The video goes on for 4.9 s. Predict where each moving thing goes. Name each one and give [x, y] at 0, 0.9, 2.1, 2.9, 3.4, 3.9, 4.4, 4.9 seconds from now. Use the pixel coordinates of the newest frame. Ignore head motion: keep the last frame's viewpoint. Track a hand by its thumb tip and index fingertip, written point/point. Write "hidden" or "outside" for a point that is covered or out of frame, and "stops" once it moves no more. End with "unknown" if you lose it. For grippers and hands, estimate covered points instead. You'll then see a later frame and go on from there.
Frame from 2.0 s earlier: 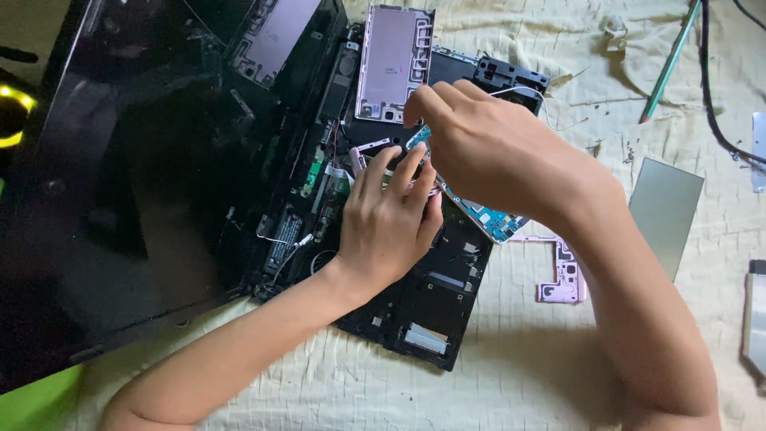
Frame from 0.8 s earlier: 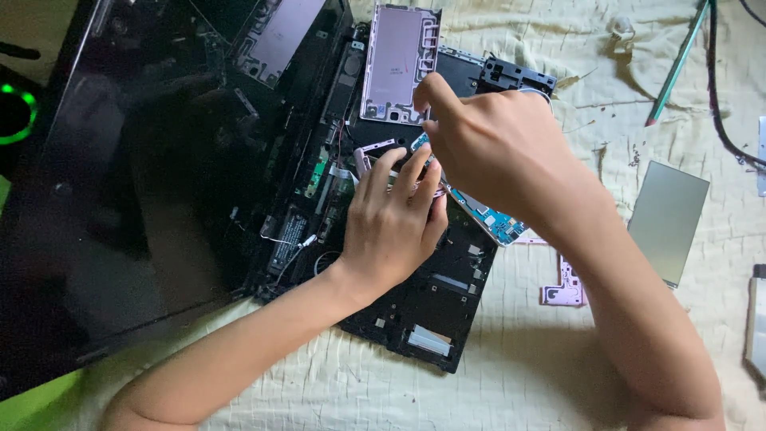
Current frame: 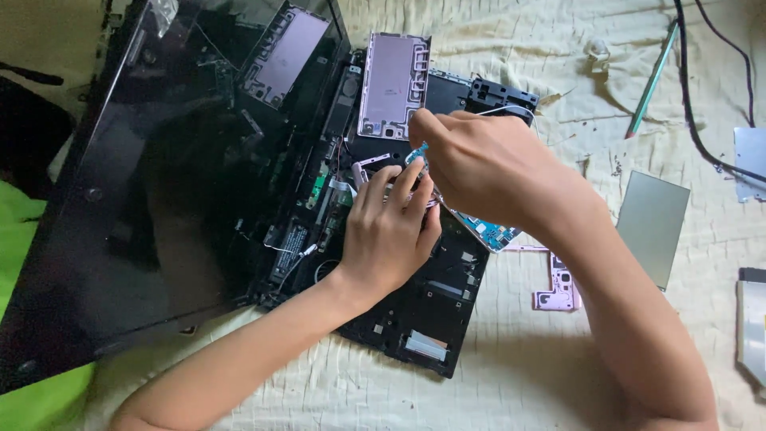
right hand: [441, 151]/[433, 134] [422, 126]/[440, 123] [429, 139]/[435, 149] [425, 141]/[431, 130] [446, 153]/[443, 149] [408, 151]/[438, 129] [424, 135]/[443, 141] [449, 161]/[445, 151]

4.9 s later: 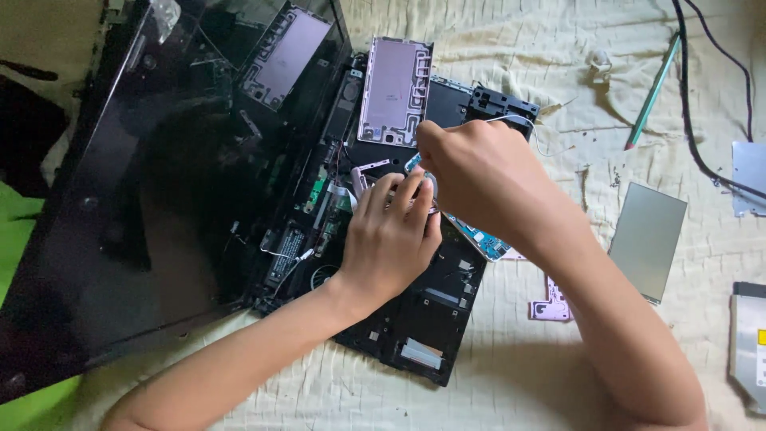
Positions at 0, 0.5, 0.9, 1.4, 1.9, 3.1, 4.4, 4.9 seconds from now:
left hand: [430, 211]/[428, 183] [433, 210]/[424, 199] [434, 209]/[426, 187] [428, 213]/[424, 182] [430, 215]/[427, 185] [433, 212]/[426, 189] [440, 217]/[425, 207] [430, 218]/[423, 184]
right hand: [448, 167]/[444, 157] [436, 162]/[446, 150] [426, 155]/[447, 150] [447, 174]/[438, 171] [447, 181]/[447, 169] [431, 160]/[431, 154] [420, 167]/[417, 151] [433, 174]/[435, 150]

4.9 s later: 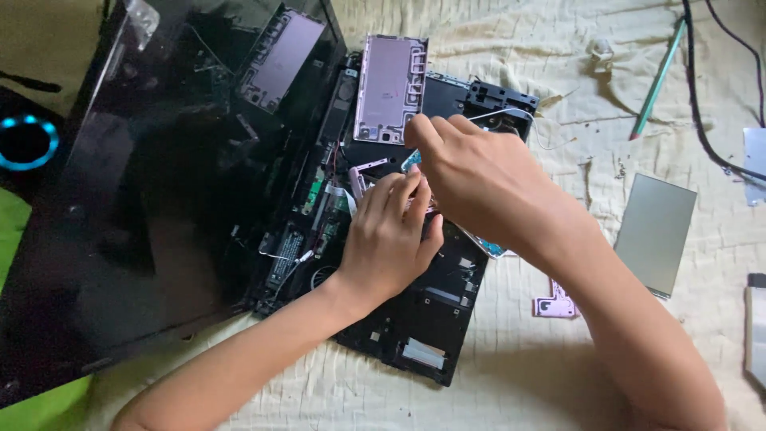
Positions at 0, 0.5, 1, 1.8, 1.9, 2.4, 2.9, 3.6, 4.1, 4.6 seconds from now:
opened smartphone with blue circuit board and black battery: [464, 202] [464, 202] [464, 202] [464, 202] [464, 202] [472, 193] [490, 192] [517, 242] [512, 262] [511, 256]
white precision screwdriver: hidden hidden hidden [672, 236] [675, 247] [557, 255] [582, 269] [626, 292] [607, 265] [612, 261]
left hand: [433, 215]/[425, 180] [439, 215]/[429, 194] [439, 212]/[428, 197] [434, 212]/[433, 182] [433, 211]/[435, 178] [434, 216]/[434, 165] [440, 216]/[442, 171] [439, 235]/[445, 209] [454, 264]/[462, 268] [454, 260]/[455, 264]
right hand: [434, 170]/[436, 146] [435, 174]/[429, 156] [431, 156]/[443, 151] [682, 226]/[680, 229] [719, 207]/[680, 251] [539, 231]/[536, 200] [555, 228]/[528, 199] [610, 246]/[590, 239] [580, 231]/[566, 220] [571, 228]/[567, 217]

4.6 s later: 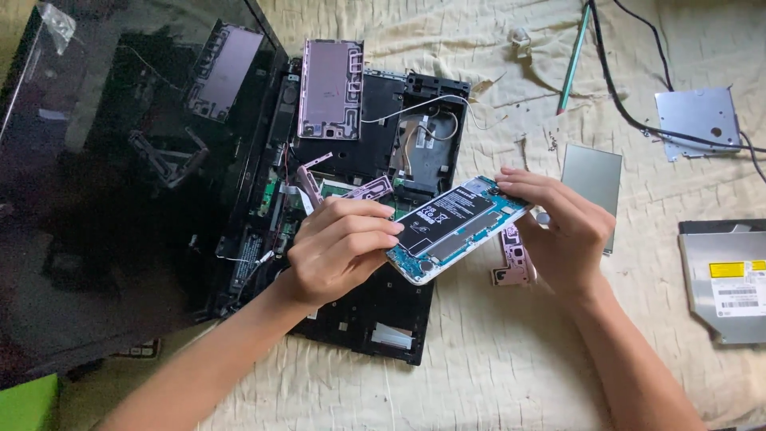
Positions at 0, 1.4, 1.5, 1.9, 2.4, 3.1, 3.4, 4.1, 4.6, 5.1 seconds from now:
opened smartphone with blue circuit board and black battery: [456, 227] [448, 225] [448, 225] [450, 223] [448, 216] [446, 215] [450, 207] [442, 205] [429, 173] [415, 192]
white precision screwdriver: [545, 219] [539, 224] [540, 227] [537, 221] [537, 217] [533, 217] [533, 214] [524, 224] [524, 213] [504, 193]
left hand: [400, 234]/[399, 237] [392, 222]/[384, 218] [392, 221]/[387, 221] [395, 226]/[393, 236] [399, 218]/[396, 224] [396, 216]/[390, 226] [391, 213]/[383, 218] [383, 223]/[384, 206] [364, 203]/[328, 170] [314, 214]/[351, 182]
right hand: [507, 196]/[499, 184] [510, 201]/[501, 193] [510, 198]/[499, 195] [511, 198]/[498, 190] [512, 195]/[498, 188] [507, 196]/[494, 188] [508, 193]/[495, 185] [504, 204]/[490, 195] [505, 172]/[493, 165] [491, 190]/[483, 184]

